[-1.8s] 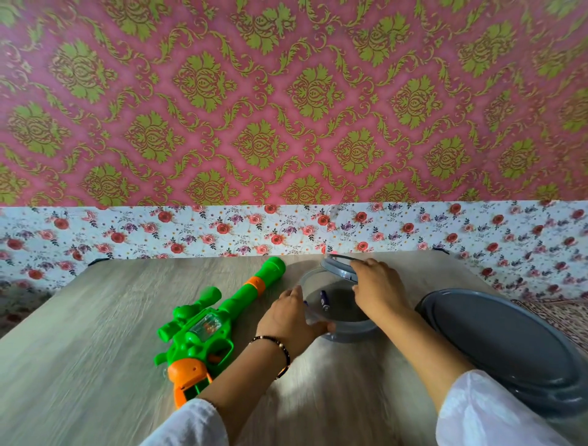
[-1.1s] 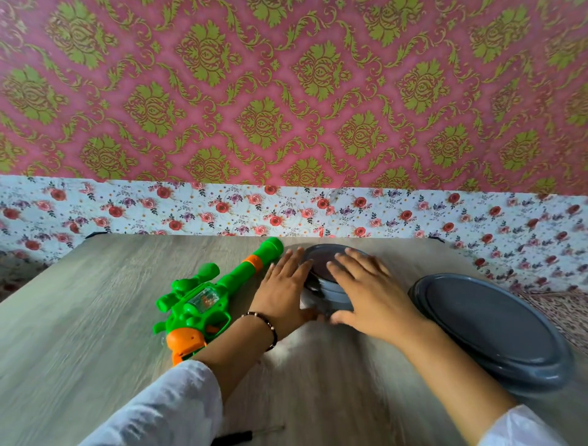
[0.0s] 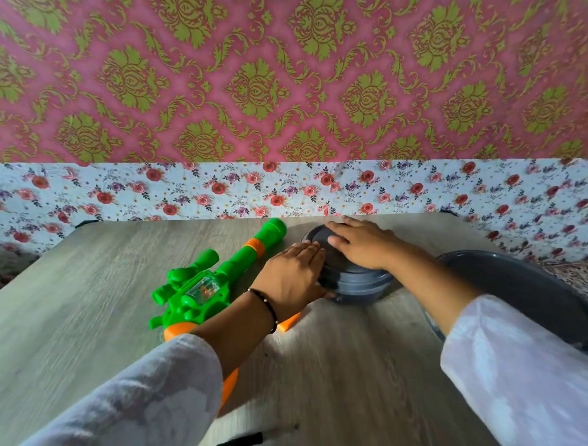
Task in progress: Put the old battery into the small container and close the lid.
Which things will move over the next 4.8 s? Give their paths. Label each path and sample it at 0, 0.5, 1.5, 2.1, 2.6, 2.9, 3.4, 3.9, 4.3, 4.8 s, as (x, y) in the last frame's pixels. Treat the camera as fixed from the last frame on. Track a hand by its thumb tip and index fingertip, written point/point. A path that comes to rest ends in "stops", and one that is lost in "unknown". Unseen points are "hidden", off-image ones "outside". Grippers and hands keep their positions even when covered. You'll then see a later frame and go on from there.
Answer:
small clear container: (354, 290) (352, 290) (345, 291) (402, 250) (415, 241) (415, 251) stops
small grey lid: (347, 254) (345, 253) (346, 250) (397, 219) (407, 215) stops
large clear container: (505, 322) (505, 322) (505, 322) (505, 322) (505, 322) (524, 356) (477, 374) (449, 386) (449, 391) (445, 381)
large grey lid: (510, 292) (510, 292) (510, 292) (510, 292) (510, 292) (522, 309) (480, 322) (449, 324) (468, 345) (462, 337)
left hand: (322, 301)/(311, 261) (332, 296)/(314, 261) (332, 328)/(332, 260) (397, 279)/(390, 228) (416, 277)/(393, 232) (431, 348)/(414, 286) (460, 408)/(375, 306) (450, 407)/(349, 304) (441, 410)/(363, 310) (431, 401)/(363, 296)
right hand: (326, 237)/(325, 220) (325, 234)/(324, 218) (364, 293)/(355, 272) (409, 243)/(410, 237) (423, 237)/(422, 227) (439, 258)/(431, 244) (403, 260)/(405, 258) (363, 279)/(375, 254) (410, 396)/(420, 336) (440, 400)/(450, 346)

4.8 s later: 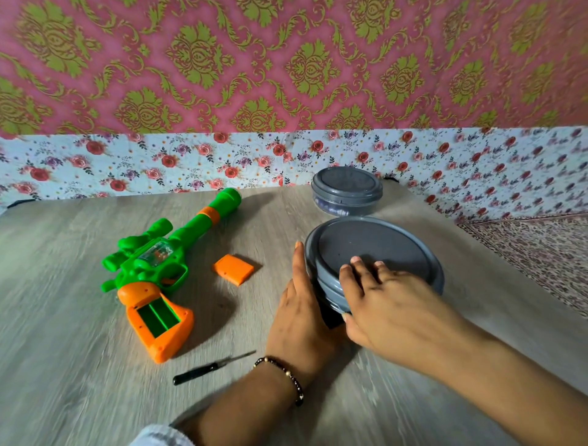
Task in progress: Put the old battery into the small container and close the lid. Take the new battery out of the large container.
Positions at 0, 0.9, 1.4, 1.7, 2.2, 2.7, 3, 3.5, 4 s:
large clear container: (367, 302) (377, 280) (376, 278) stops
large grey lid: (374, 259) (387, 230) (409, 226) (414, 228) stops
AA battery: hidden hidden hidden hidden hidden hidden (378, 295) (313, 238) (264, 300)
AA battery: hidden (325, 276) (325, 276) (325, 276) hidden hidden hidden (263, 241) (242, 329)
AA battery: hidden (318, 272) (318, 272) (318, 272) hidden hidden hidden (250, 236) (233, 326)
left hand: (359, 321)/(301, 241) (370, 329)/(308, 240) (369, 329)/(309, 242) (331, 319)/(319, 221) (341, 270)/(337, 242) (339, 282)/(339, 259) (344, 286)/(343, 269) (278, 229)/(259, 229) (251, 302)/(233, 316)
right hand: (368, 321)/(377, 280) (435, 263)/(421, 235) (436, 252)/(432, 226) (402, 268)/(395, 263) (405, 303)/(387, 306) (394, 309)/(388, 303) (380, 302)/(380, 295) (305, 239)/(305, 236) (257, 309)/(250, 299)

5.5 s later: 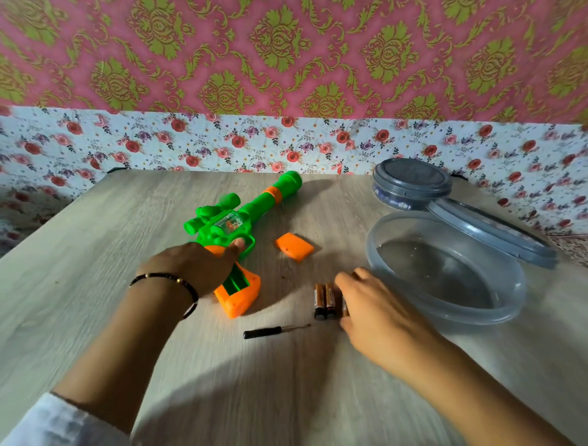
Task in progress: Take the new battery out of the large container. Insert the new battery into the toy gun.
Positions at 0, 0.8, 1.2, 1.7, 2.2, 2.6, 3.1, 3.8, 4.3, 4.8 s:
green and orange toy gun: (230, 225) (227, 211) (222, 202) (228, 202) (237, 203) stops
AA battery: (340, 300) (336, 244) (276, 192) (244, 214) (235, 247) (234, 254) (235, 261) stops
AA battery: (330, 300) (330, 300) (330, 300) (330, 300) (330, 300) (330, 300) (330, 300) (330, 300) (322, 289) (313, 278)
left hand: (245, 241)/(208, 282) (237, 237)/(238, 238) (194, 221)/(225, 222) (212, 227)/(236, 225) (217, 225)/(242, 229) stops
right hand: (342, 313)/(335, 290) (340, 218)/(323, 239) (276, 177)/(279, 172) (241, 206)/(244, 197) (230, 240)/(238, 234) (236, 237)/(239, 241) (249, 243)/(235, 246) (252, 262)/(239, 247) unknown

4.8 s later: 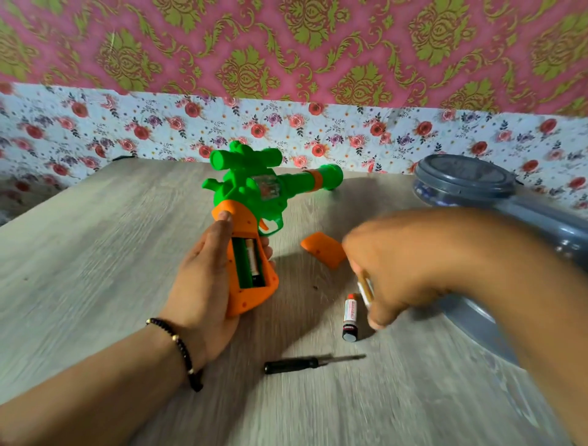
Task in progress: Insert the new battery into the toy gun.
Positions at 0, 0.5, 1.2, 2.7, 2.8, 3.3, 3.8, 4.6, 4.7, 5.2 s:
green and orange toy gun: (259, 192) (262, 192) (263, 193) (254, 197) (253, 197) (244, 199) stops
AA battery: (366, 291) (249, 265) (249, 258) (255, 261) (255, 261) (253, 260) hidden hidden hidden (240, 254)
AA battery: (350, 317) (350, 317) (350, 317) (291, 315) (295, 316) (271, 240) (247, 259) (228, 260) stops
left hand: (231, 211)/(261, 221) (231, 213)/(262, 224) (237, 216)/(271, 229) (247, 236)/(259, 225) (246, 237)/(259, 225) (245, 238)/(258, 233) (248, 241)/(262, 231) (235, 230)/(252, 242) (223, 227)/(252, 240) (216, 225)/(249, 234)
right hand: (368, 362)/(348, 289) (243, 295)/(236, 243) (265, 262)/(286, 260) (293, 299)/(304, 289) (299, 304)/(306, 293) (266, 238)/(243, 225) (246, 273)/(252, 254) (245, 264)/(238, 270) (241, 263)/(237, 271) (248, 264)/(234, 268)

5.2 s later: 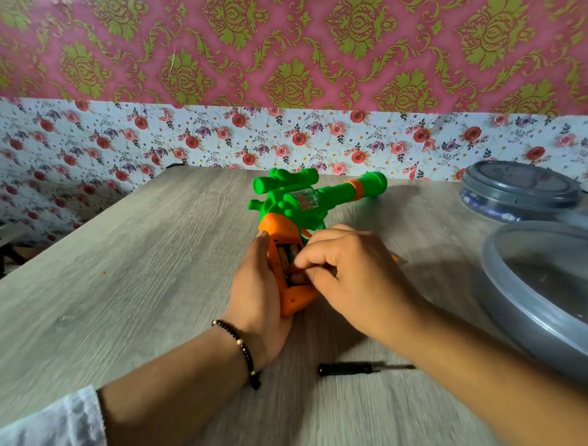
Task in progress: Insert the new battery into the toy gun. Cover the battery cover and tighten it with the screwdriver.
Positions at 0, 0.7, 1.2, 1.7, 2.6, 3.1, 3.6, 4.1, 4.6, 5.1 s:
green and orange toy gun: (300, 204) (296, 206) (286, 199) (304, 197) (300, 204) (314, 202) (318, 199) (322, 200) (316, 201) (317, 201)
orange battery cover: hidden (367, 258) (316, 219) (287, 260) (291, 258) (303, 262) (304, 261) (308, 263) (305, 261) (304, 260)
left hand: (270, 229)/(302, 238) (267, 234)/(299, 231) (266, 229)/(303, 228) (259, 225)/(302, 220) (264, 231)/(300, 229) (285, 229)/(308, 221) (281, 227)/(310, 220) (286, 226)/(315, 221) (282, 227)/(309, 218) (281, 227)/(309, 221)
right hand: (302, 268)/(288, 271) (390, 265)/(349, 247) (315, 249)/(305, 201) (290, 281)/(270, 233) (331, 262)/(300, 252) (346, 254)/(327, 251) (373, 287)/(364, 287) (369, 283)/(377, 285) (361, 262)/(364, 269) (371, 278)/(352, 288)

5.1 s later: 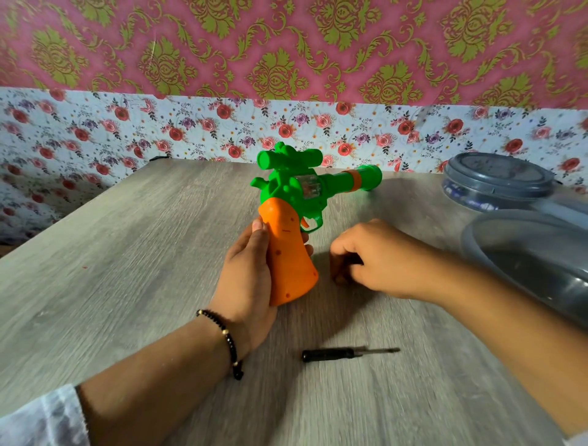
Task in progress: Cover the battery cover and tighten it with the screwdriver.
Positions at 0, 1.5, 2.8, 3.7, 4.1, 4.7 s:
green and orange toy gun: (300, 192) (304, 191) (287, 195) (300, 192) (294, 190) (293, 189)
small black screwdriver: (348, 353) (348, 353) (348, 353) (333, 263) (306, 236) (311, 228)
tiny screw: (342, 280) (283, 248) hidden (281, 253) (276, 262) (277, 254)
left hand: (265, 218)/(293, 212) (278, 222)/(302, 213) (261, 223)/(294, 220) (268, 221)/(295, 216) stops
right hand: (355, 268)/(337, 278) (291, 245)/(290, 248) (288, 248)/(260, 224) (313, 267)/(327, 260) (311, 230)/(299, 226) (323, 219)/(310, 219)

